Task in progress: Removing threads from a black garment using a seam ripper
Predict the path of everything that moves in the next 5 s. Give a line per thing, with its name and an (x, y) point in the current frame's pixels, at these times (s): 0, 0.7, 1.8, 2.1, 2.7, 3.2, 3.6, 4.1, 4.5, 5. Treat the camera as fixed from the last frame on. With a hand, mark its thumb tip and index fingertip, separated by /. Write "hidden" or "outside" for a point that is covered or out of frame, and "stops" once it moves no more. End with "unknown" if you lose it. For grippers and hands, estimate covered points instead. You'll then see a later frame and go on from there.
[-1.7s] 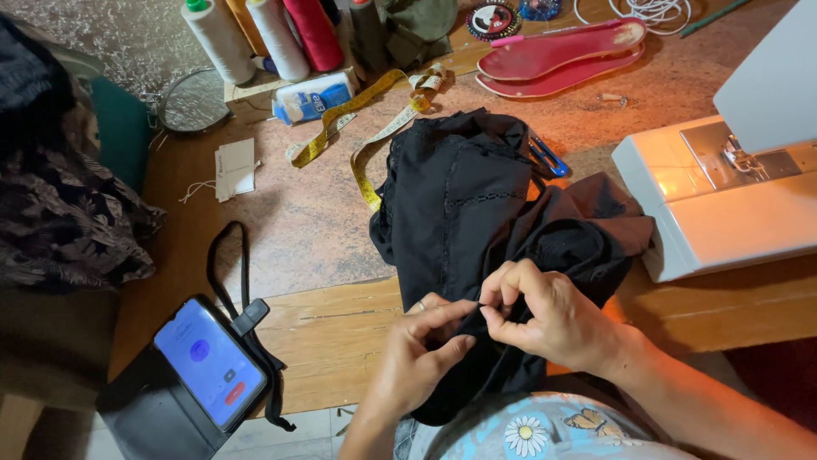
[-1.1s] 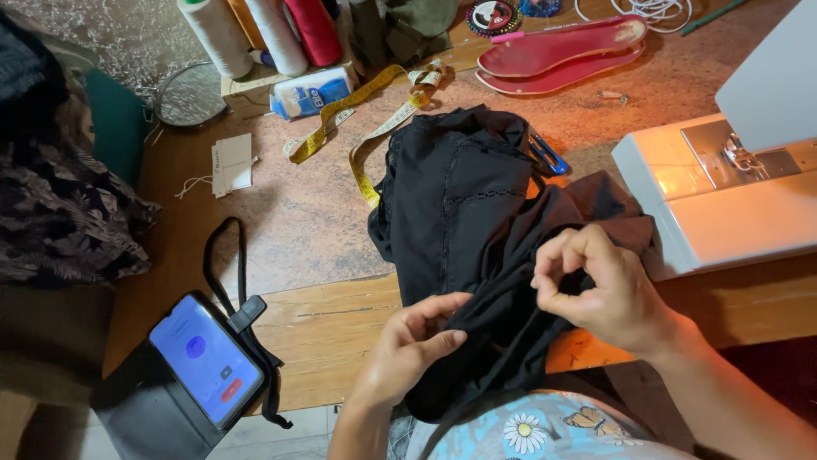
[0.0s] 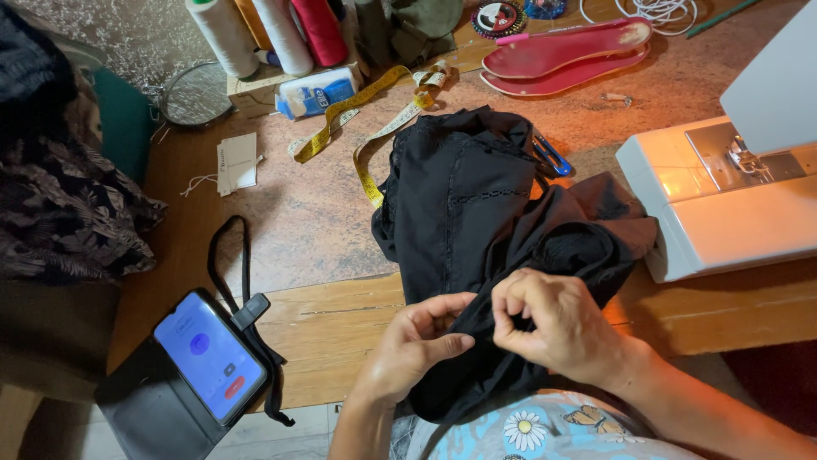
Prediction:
black garment: (494, 249) (493, 248) (496, 242) (497, 244) (516, 250) (467, 241) (460, 244) (463, 242) (451, 264) (455, 253)
blue thread snips: (550, 155) (550, 155) (550, 155) (550, 155) (550, 155) (550, 155) (559, 132) (570, 102) (490, 216) (595, 250)
left hand: (473, 344)/(481, 301) (509, 315)/(502, 271) (512, 304)/(523, 278) (510, 296)/(509, 272) (436, 163)/(444, 162) (360, 164)/(353, 157) (375, 280)/(371, 283) (439, 374)/(418, 375) (382, 433)/(379, 418) (396, 407)/(374, 377)
right hand: (503, 309)/(519, 307) (568, 274)/(605, 270) (527, 278)/(543, 277) (597, 251)/(645, 237) (629, 282)/(626, 260) (521, 422)/(532, 414) (575, 143)/(571, 127) (573, 127)/(579, 126) (480, 228)/(487, 191) (545, 272)/(554, 254)

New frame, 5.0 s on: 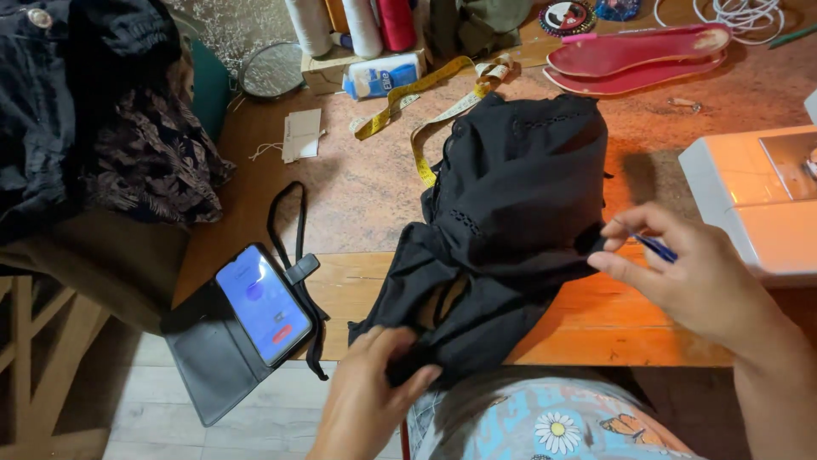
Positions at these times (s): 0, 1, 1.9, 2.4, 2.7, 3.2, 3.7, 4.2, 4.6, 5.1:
blue thread snips: (650, 244) (514, 187) (487, 252) (492, 241) (493, 238) (504, 230) (506, 222) (499, 241) (551, 310) (550, 346)
left hand: (432, 372)/(413, 343) (472, 301)/(466, 270) (476, 294)/(463, 273) (474, 299)/(463, 284) (471, 292)/(468, 281) (475, 293)/(464, 292) (464, 288)/(456, 301) (484, 298)/(478, 304) (505, 311)/(499, 319) (495, 312)/(484, 320)
right hand: (595, 261)/(606, 246) (496, 181)/(477, 186) (456, 266)/(484, 260) (459, 261)/(490, 254) (460, 264)/(489, 254) (476, 259)/(493, 251) (483, 239)/(487, 237) (476, 268)/(481, 265) (542, 277)/(516, 298) (519, 313)/(525, 348)

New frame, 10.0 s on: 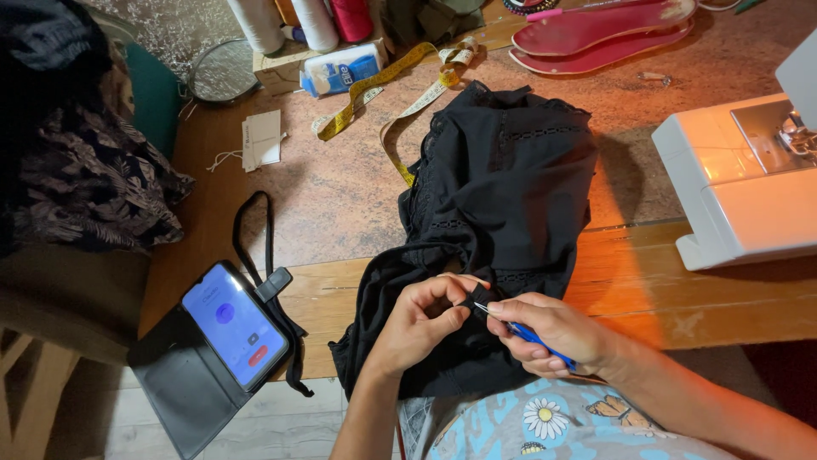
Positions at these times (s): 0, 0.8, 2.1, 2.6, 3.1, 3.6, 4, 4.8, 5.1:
left hand: (468, 310)/(464, 311) (470, 311)/(462, 314) (466, 307)/(456, 313) (466, 308)/(457, 312) (463, 305)/(455, 308) stops

